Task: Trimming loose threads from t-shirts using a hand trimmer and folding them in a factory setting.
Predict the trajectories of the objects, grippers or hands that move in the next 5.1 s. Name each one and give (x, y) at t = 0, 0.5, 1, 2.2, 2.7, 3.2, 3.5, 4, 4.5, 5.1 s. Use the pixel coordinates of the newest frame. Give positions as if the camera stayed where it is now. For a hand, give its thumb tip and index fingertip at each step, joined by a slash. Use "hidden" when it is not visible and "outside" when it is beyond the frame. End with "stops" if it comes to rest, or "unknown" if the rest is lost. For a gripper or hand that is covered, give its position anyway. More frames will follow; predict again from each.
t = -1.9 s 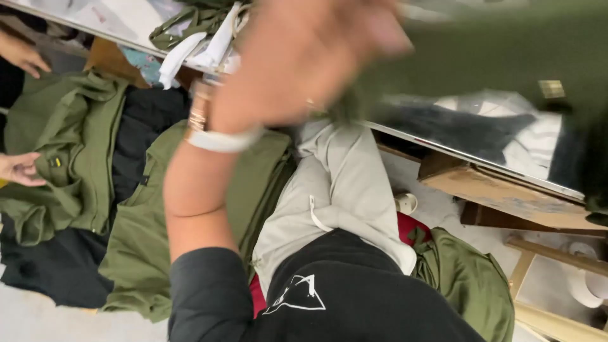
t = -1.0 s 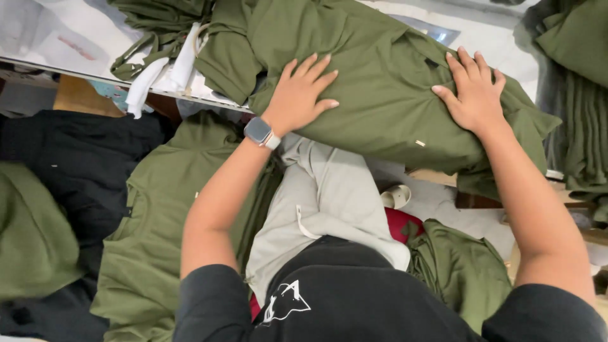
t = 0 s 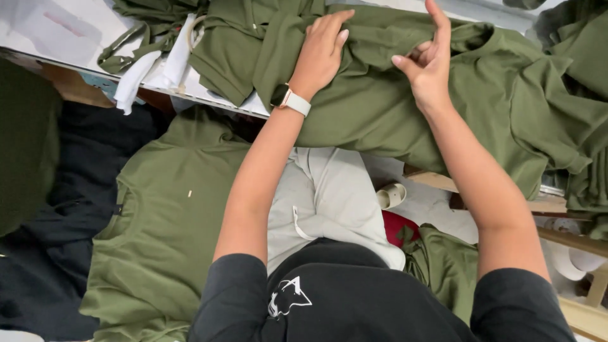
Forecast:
olive green t-shirt: (409, 95) (402, 94) (398, 97) (399, 85) (415, 102) (417, 96) (417, 95) (419, 94) stops
small metal thread snips: hidden hidden hidden hidden hidden (363, 115) (373, 114) (370, 110) (374, 113) (357, 55)
left hand: (344, 31)/(352, 15) (369, 43)/(374, 38) (373, 50)/(377, 50) (206, 54)/(206, 42) (179, 57)/(167, 31) (366, 119)/(356, 108) (373, 116)/(364, 105) (372, 113)/(362, 105) (376, 117)/(366, 106) (357, 63)/(352, 59)
right hand: (391, 56)/(429, 6) (383, 62)/(410, 11) (379, 69)/(392, 22) (393, 49)/(411, 24) (381, 103)/(401, 82) (381, 124)/(406, 100) (381, 126)/(405, 102) (381, 127)/(405, 102) (380, 128)/(404, 102) (391, 119)/(411, 94)

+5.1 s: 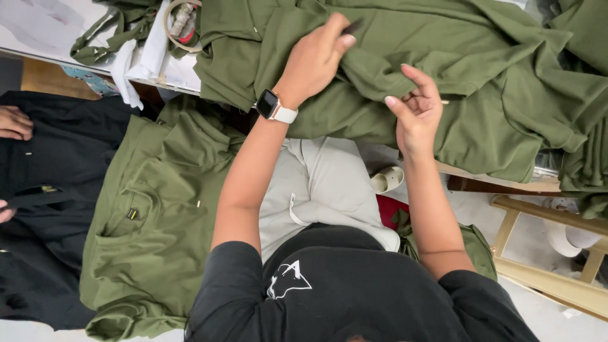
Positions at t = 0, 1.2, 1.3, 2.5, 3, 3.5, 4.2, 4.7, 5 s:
olive green t-shirt: (413, 65) (391, 69) (387, 70) (378, 69) (394, 72) (401, 89) (407, 85) stops
small metal thread snips: (350, 28) (316, 84) (314, 89) (307, 81) (308, 72) (346, 88) (401, 112) stops
left hand: (349, 37)/(344, 33) (323, 99)/(308, 84) (323, 100)/(308, 86) (294, 93)/(300, 82) (300, 81)/(302, 74) (218, 24)/(218, 20) (404, 121)/(392, 113) stops
right hand: (387, 97)/(407, 70) (383, 107)/(388, 94) (381, 100)/(382, 100) (387, 109)/(393, 114) (446, 157)/(451, 153) (404, 147)/(420, 136) (458, 117)/(454, 125) (450, 121)/(442, 129) (485, 140)/(465, 147)

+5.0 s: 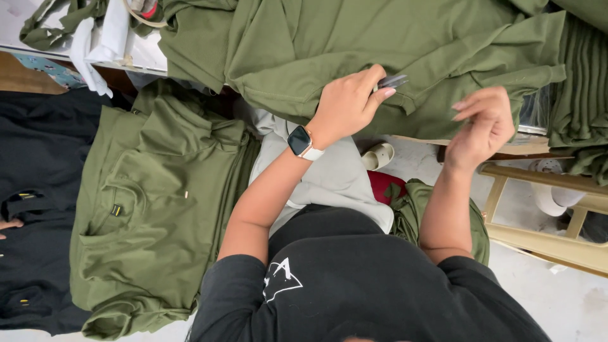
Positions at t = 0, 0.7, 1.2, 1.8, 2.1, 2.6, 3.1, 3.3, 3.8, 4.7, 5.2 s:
olive green t-shirt: (394, 52) (394, 50) (397, 54) (389, 54) (391, 55) (393, 55) (388, 51) (389, 50) (388, 54) (380, 53) (383, 51)
small metal thread snips: (389, 83) (396, 93) (351, 68) (305, 104) (308, 102) (292, 107) (286, 76) (290, 70) (302, 64) (308, 98) (296, 80)
left hand: (389, 89)/(375, 87) (393, 99)/(391, 84) (351, 79)/(353, 61) (332, 113)/(301, 102) (324, 107)/(303, 100) (294, 111)/(292, 96) (299, 65)/(301, 59) (292, 67)/(293, 58) (307, 68)/(297, 61) (294, 93)/(309, 82) (287, 88)/(295, 73)
right hand: (474, 102)/(454, 111) (423, 85)/(418, 93) (425, 87)/(420, 92) (453, 114)/(451, 116) (455, 108)/(463, 110) (432, 83)/(447, 91) (461, 75)/(455, 75) (454, 66)/(449, 68) (421, 74)/(419, 57) (319, 87)/(323, 90) (317, 92)/(326, 96)

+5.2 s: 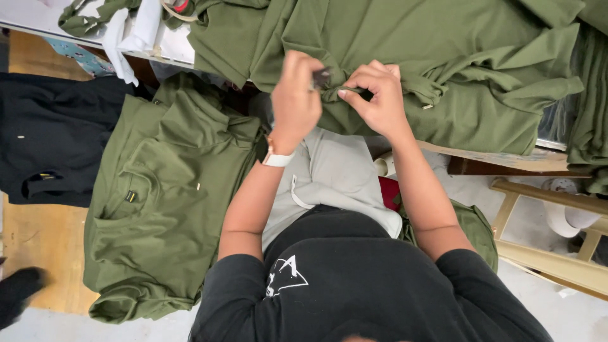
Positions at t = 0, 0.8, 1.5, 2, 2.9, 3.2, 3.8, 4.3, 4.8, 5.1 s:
small metal thread snips: (320, 78) (318, 88) (329, 94) (325, 87) (380, 87) (381, 83) (387, 92) (391, 94) (384, 85) (388, 98)
left hand: (311, 85)/(320, 71) (324, 92)/(310, 84) (333, 96)/(313, 94) (328, 97)/(334, 85) (356, 84)/(370, 83) (357, 85)/(371, 81) (384, 97)/(372, 90) (388, 93)/(376, 91) (385, 90)/(370, 83) (375, 94)/(374, 95)
right hand: (339, 91)/(347, 96) (340, 95)/(345, 99) (340, 96)/(343, 100) (439, 79)/(444, 70) (408, 102)/(397, 98) (398, 97)/(390, 104) (413, 90)/(405, 97) (416, 88)/(410, 92) (410, 94)/(401, 101) (412, 94)/(403, 98)

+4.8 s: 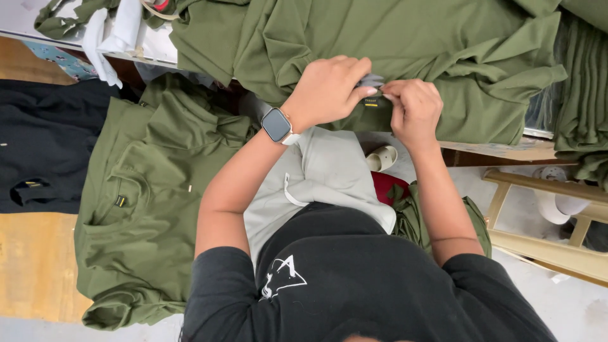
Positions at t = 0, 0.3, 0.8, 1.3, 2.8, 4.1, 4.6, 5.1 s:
small metal thread snips: (371, 82) (376, 94) (363, 82) (346, 67) (354, 95) (316, 75) (372, 87) (379, 92)
left hand: (372, 86)/(357, 80) (362, 91)/(361, 92) (361, 86)/(364, 90) (358, 84)/(339, 70) (349, 97)/(336, 97) (325, 81)/(315, 67) (362, 71)/(371, 75) (374, 76)/(380, 77)
right hand: (396, 89)/(388, 96) (398, 90)/(390, 94) (400, 86)/(394, 90) (377, 105)/(384, 94) (358, 97)/(360, 101) (380, 91)/(380, 81) (386, 83)/(388, 94) (390, 80)/(395, 97)

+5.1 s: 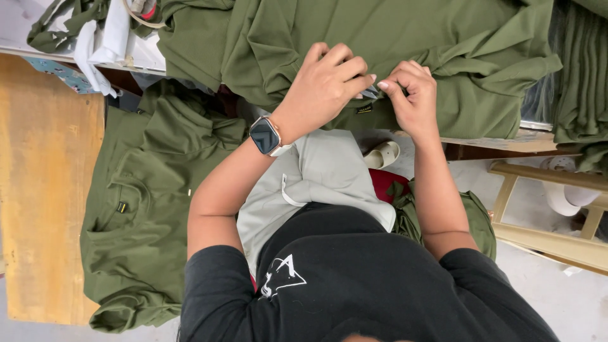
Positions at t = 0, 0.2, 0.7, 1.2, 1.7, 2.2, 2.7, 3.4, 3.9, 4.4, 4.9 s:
olive green t-shirt: (389, 52) (390, 52) (386, 52) (381, 48) stops
small metal thread snips: (368, 91) (367, 90) (352, 71) (346, 82) (320, 75) (323, 92) (328, 94) (356, 103) stops
left hand: (362, 75)/(369, 76) (360, 76)/(365, 77) (368, 84)/(359, 70) (360, 88)/(351, 86) (333, 76)/(328, 81) (334, 90)/(331, 94) (332, 95)/(336, 89) (355, 104)/(351, 99) stops
right hand: (380, 78)/(387, 95) (381, 77)/(388, 95) (411, 74)/(388, 78) (396, 97)/(406, 86) (390, 98)/(393, 79) (365, 109)/(375, 89) (365, 106)/(377, 96) (363, 100)/(375, 100) stops

